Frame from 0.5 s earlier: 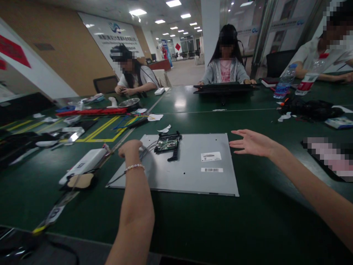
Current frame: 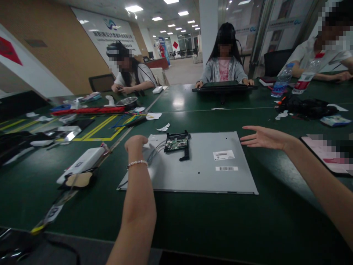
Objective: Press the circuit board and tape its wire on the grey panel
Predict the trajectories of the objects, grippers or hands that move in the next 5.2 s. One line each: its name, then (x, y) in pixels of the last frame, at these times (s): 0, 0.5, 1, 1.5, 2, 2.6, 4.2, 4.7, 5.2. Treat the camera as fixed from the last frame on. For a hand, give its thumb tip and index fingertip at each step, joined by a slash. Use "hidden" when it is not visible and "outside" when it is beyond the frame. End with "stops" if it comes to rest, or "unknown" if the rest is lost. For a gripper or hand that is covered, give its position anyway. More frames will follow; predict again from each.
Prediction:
grey metal display panel: (190, 160) (206, 160) (216, 163) (224, 166) (227, 166) (230, 166) (235, 169) stops
circuit board in black bracket with wires: (177, 144) (177, 144) (177, 144) (177, 144) (177, 144) (177, 144) (215, 150) (222, 152) (229, 158)
left hand: (154, 138)/(147, 143) (161, 142)/(159, 146) (169, 143)/(163, 149) (174, 144)/(167, 150) (176, 145)/(169, 150) (180, 145)/(172, 150) (207, 159)/(203, 136) (212, 162)/(211, 140) (217, 169)/(219, 145)
right hand: (249, 128)/(243, 128) (272, 137)/(264, 135) (278, 141)/(271, 138) (282, 145)/(277, 138) (284, 146)/(280, 140) (284, 144)/(280, 139) unknown

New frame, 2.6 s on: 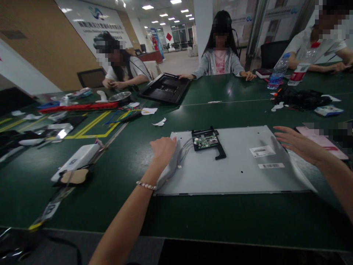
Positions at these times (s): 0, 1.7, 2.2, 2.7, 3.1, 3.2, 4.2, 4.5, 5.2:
circuit board in black bracket with wires: (206, 140) (211, 141) (217, 143) (225, 149) (228, 152) stops
left hand: (176, 139)/(168, 145) (204, 152)/(199, 129) (208, 154)/(207, 132) (214, 160)/(215, 137) (216, 164)/(217, 137) (202, 148)/(199, 127) (185, 135)/(180, 127) (213, 155)/(210, 135) (206, 159)/(210, 142)

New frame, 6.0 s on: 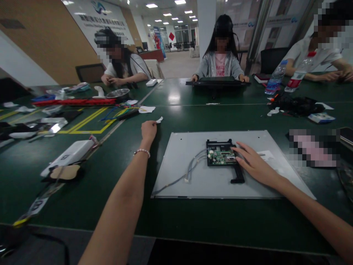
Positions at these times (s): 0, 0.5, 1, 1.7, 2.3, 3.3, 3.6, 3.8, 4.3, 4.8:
white tape strip: (159, 120) (163, 124) (183, 148) (182, 148) (182, 148) (182, 148) (182, 148) (182, 148) (184, 148) (197, 166)
left hand: (155, 125)/(157, 123) (157, 126)/(159, 124) (175, 148)/(180, 148) (212, 141)/(212, 143) (222, 142)/(221, 143) (191, 132)/(190, 127) (179, 139)/(172, 141) (176, 140)/(170, 140) (177, 145)/(179, 145) (192, 158)/(194, 159)
right hand: (238, 159)/(231, 149) (238, 160)/(231, 150) (239, 161)/(231, 150) (237, 167)/(228, 157) (236, 168)/(228, 158) stops

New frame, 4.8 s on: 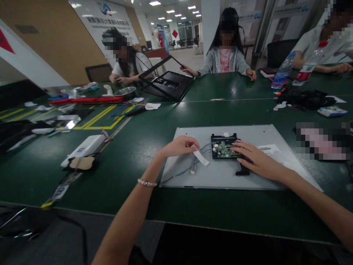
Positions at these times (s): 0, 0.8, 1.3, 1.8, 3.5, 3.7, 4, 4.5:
grey metal display panel: (232, 155) (232, 155) (232, 155) (232, 155) (232, 155) (232, 155) (231, 155) (222, 154)
left hand: (197, 150)/(199, 150) (204, 154)/(206, 153) (205, 161)/(203, 153) (206, 163)/(204, 150) (185, 138)/(185, 132) stops
right hand: (240, 161)/(231, 151) (240, 161)/(231, 150) (239, 161)/(231, 150) (239, 161)/(230, 150) (266, 145)/(265, 139) unknown

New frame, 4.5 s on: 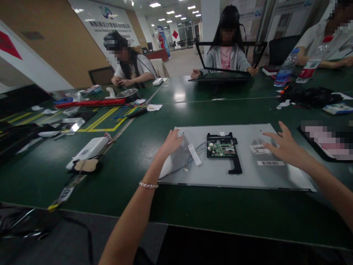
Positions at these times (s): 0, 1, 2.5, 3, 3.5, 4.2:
grey metal display panel: (223, 154) (203, 152) (181, 152) (169, 150) stops
circuit board in black bracket with wires: (221, 147) (198, 145) (156, 147) (156, 147) (151, 144) (156, 134)
right hand: (263, 144)/(263, 136) (274, 134)/(264, 131) (220, 189)/(210, 166) (200, 186)/(192, 164) (196, 184)/(190, 163) (196, 183)/(190, 162)

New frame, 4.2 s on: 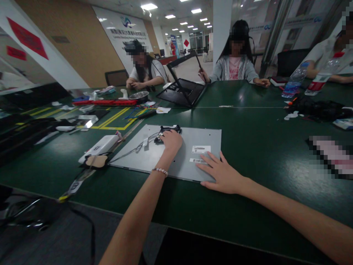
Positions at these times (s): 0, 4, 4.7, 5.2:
white tape strip: (146, 144) (150, 129) (171, 118) hidden
left hand: (177, 134)/(172, 132) (147, 132)/(148, 132) (169, 120)/(172, 118) (167, 122)/(166, 116)

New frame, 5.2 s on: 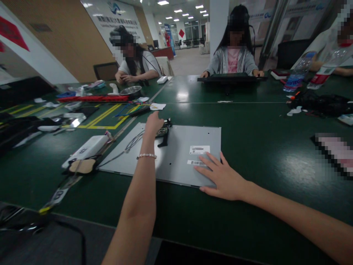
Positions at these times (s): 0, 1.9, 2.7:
grey metal display panel: (169, 152) (173, 154) (202, 161)
left hand: (161, 120)/(160, 113) (144, 133)/(134, 131) (156, 137)/(147, 144)
right hand: (201, 192)/(195, 167) (210, 200)/(200, 172) (291, 142)/(274, 136)

